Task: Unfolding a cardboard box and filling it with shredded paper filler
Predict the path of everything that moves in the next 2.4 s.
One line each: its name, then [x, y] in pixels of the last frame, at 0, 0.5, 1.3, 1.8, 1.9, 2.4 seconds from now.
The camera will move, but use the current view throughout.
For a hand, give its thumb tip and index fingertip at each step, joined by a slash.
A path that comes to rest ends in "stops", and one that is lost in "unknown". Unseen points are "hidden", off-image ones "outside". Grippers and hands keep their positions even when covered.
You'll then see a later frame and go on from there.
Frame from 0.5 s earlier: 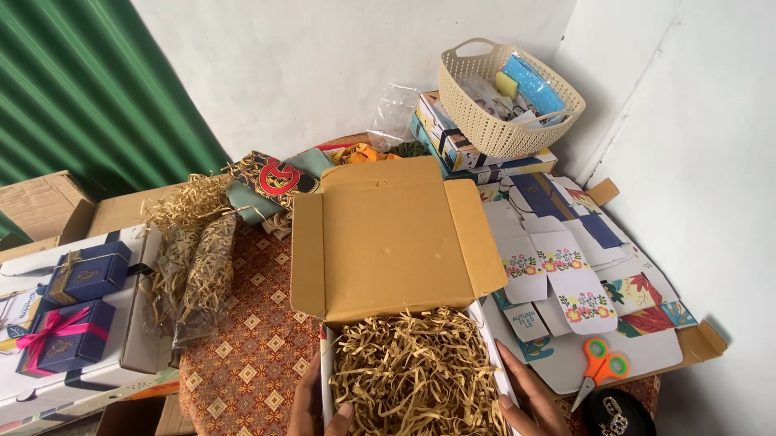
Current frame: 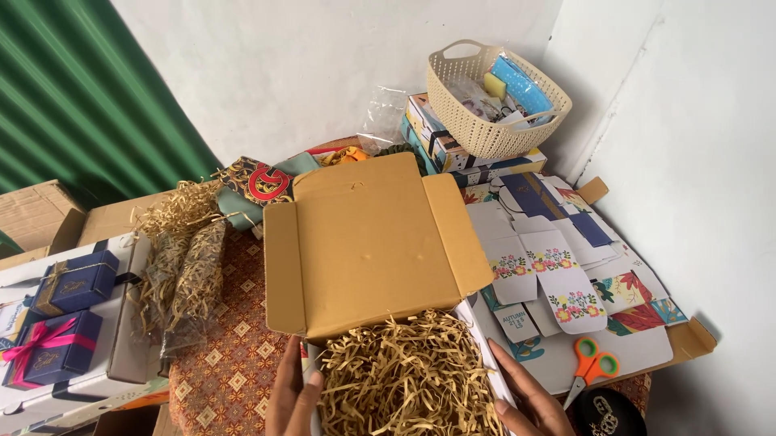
open cardboard box with shredded paper: [383, 310] [405, 282] [526, 207] stops
left hand: [320, 381]/[295, 338] [325, 314]/[329, 298] [450, 199]/[457, 199] [467, 201]/[472, 217] [467, 203]/[471, 210] [467, 202]/[464, 198]
right hand: [495, 399]/[488, 341] [518, 366]/[509, 310] [615, 262]/[606, 222] [612, 254]/[604, 220] stops

